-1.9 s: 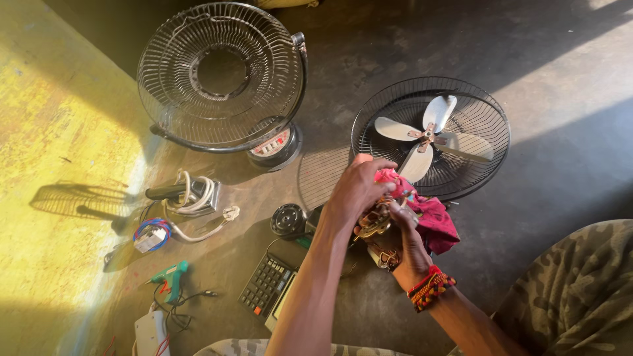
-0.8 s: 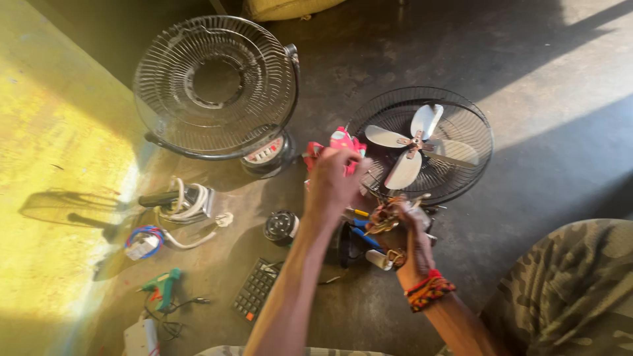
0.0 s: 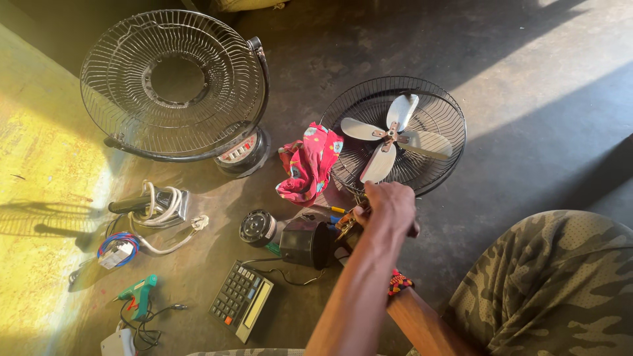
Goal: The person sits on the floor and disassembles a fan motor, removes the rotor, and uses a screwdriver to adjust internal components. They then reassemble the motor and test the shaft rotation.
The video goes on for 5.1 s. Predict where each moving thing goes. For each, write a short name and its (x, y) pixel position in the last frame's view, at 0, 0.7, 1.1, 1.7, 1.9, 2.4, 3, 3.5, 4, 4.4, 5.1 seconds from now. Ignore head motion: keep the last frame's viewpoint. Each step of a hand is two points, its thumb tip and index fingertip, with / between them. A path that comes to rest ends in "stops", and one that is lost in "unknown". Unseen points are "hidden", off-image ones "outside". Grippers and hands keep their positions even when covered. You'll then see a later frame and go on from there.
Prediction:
fan motor housing with copper windings: (350, 225) (339, 212) (326, 212) (323, 211) (326, 208) stops
metal rotor with shaft: hidden (293, 197) (283, 221) (285, 219) (287, 215) (282, 211) (306, 203) (303, 199) (304, 200) stops
left hand: (419, 229)/(398, 205) (295, 185)/(300, 192) (284, 213)/(294, 216) (284, 212)/(295, 219) (275, 202)/(290, 212) (267, 204)/(281, 211) (301, 200)/(309, 199) (307, 202)/(312, 199) (303, 210)/(310, 204) (306, 212)/(304, 191) (310, 210)/(307, 193)
right hand: (360, 218)/(373, 208) (356, 198)/(331, 202) (332, 203)/(318, 208) (330, 198)/(316, 208) (322, 209)/(324, 201) (301, 227)/(336, 193) (331, 192)/(320, 201) (334, 189)/(322, 192) (328, 196)/(317, 204) (333, 194)/(318, 196) (335, 193)/(320, 198)

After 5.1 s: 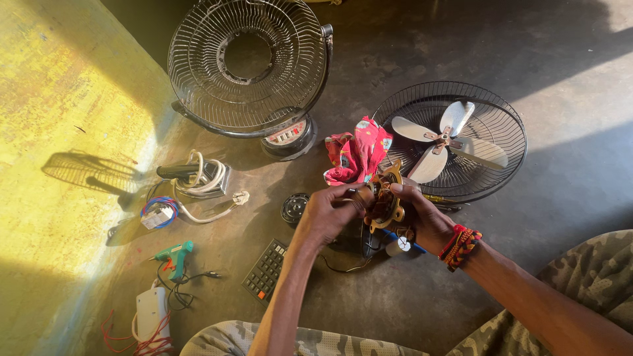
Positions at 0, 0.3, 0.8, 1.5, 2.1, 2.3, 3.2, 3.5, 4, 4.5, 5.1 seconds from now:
fan motor housing with copper windings: (386, 198) (385, 196) (389, 193) (387, 194) (368, 196) stops
left hand: (372, 199)/(366, 183) (367, 192)/(366, 186) (361, 191)/(362, 190) (357, 190)/(361, 184) (344, 184)/(357, 194) (345, 184)/(358, 189) (335, 192)/(349, 189) (334, 191)/(352, 187) (334, 193)/(351, 191) (334, 193)/(351, 193) (340, 189)/(354, 199)
right hand: (397, 186)/(377, 189) (396, 184)/(372, 192) (390, 193)/(374, 186) (376, 208)/(383, 179) (376, 214)/(375, 181) (380, 210)/(374, 176) (369, 215)/(371, 170) (363, 220)/(369, 171) (364, 221)/(371, 171) (367, 219)/(371, 172) (371, 203)/(376, 173)

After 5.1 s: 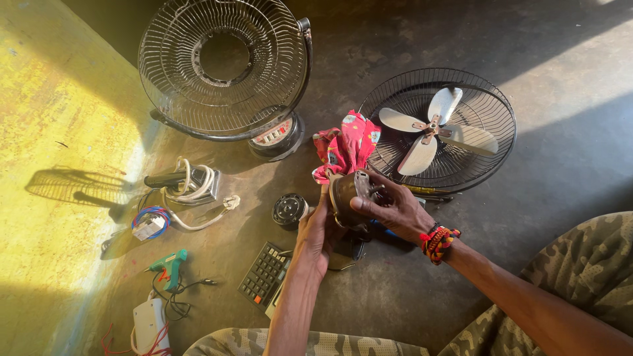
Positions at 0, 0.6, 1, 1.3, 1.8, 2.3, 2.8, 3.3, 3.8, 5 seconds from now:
fan motor housing with copper windings: (351, 197) (353, 197) (353, 198) (353, 199) (354, 199) (352, 200) (365, 193) (377, 188) stops
left hand: (323, 191)/(339, 200) (326, 188)/(346, 203) (327, 189)/(346, 204) (328, 189)/(345, 202) (328, 190)/(346, 204) (324, 190)/(342, 200) (337, 186)/(351, 199) (353, 200)/(349, 194) (360, 197)/(354, 192) (351, 196)/(347, 193)
right hand: (356, 204)/(361, 172) (359, 195)/(363, 173) (360, 195)/(364, 172) (360, 195)/(365, 172) (359, 197)/(364, 173) (357, 213)/(360, 170) (359, 203)/(363, 172) (375, 181)/(368, 177) (379, 176)/(367, 186) (383, 175)/(367, 177)

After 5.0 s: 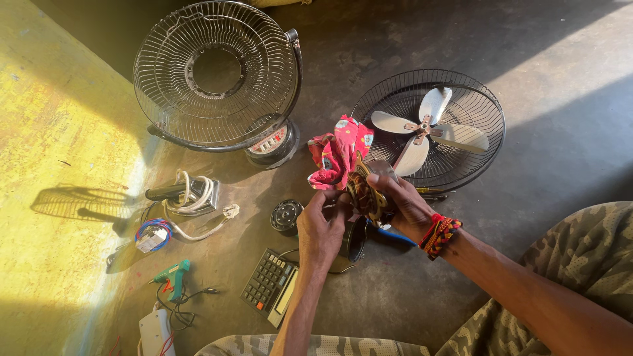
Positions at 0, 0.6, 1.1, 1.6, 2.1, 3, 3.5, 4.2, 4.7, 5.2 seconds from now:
left hand: (345, 199)/(342, 196) (319, 194)/(322, 191) (338, 196)/(338, 189) (337, 199)/(341, 182) (334, 196)/(340, 186) (334, 179)/(345, 183) (346, 185)/(347, 181) (332, 189)/(327, 178) (336, 183)/(330, 175) (340, 177)/(334, 171)
right hand: (375, 177)/(362, 179) (388, 171)/(358, 173) (382, 174)/(362, 181) (383, 171)/(358, 180) (384, 169)/(360, 178) (390, 163)/(364, 177) (392, 163)/(365, 178) stops

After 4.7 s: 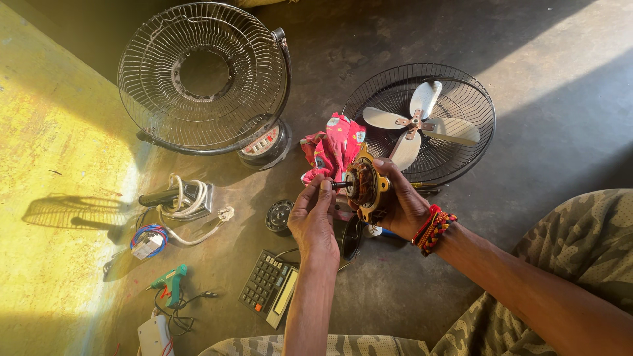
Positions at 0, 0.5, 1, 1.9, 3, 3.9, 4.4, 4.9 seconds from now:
left hand: (326, 183)/(320, 176) (330, 177)/(324, 171) (328, 177)/(325, 173) (338, 182)/(329, 170) (302, 172)/(325, 156) (335, 181)/(325, 159) (332, 183)/(324, 155) (333, 183)/(322, 153)

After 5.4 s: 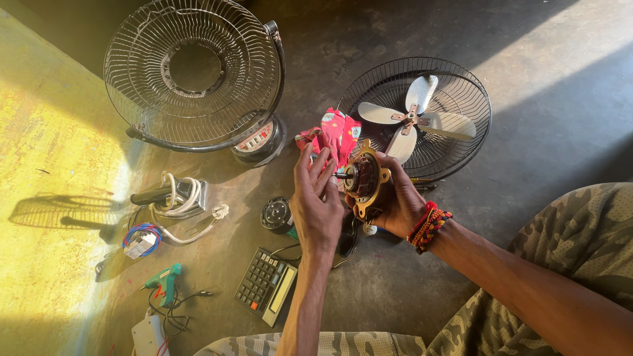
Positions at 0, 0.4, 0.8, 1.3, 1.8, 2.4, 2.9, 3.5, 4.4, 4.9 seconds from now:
left hand: (330, 178)/(307, 145) (330, 179)/(306, 141) (330, 179)/(292, 138) (333, 178)/(303, 140) (339, 177)/(335, 171) (326, 184)/(331, 179) (321, 181)/(319, 182) (323, 184)/(316, 181) (333, 177)/(331, 173) (333, 178)/(334, 174)

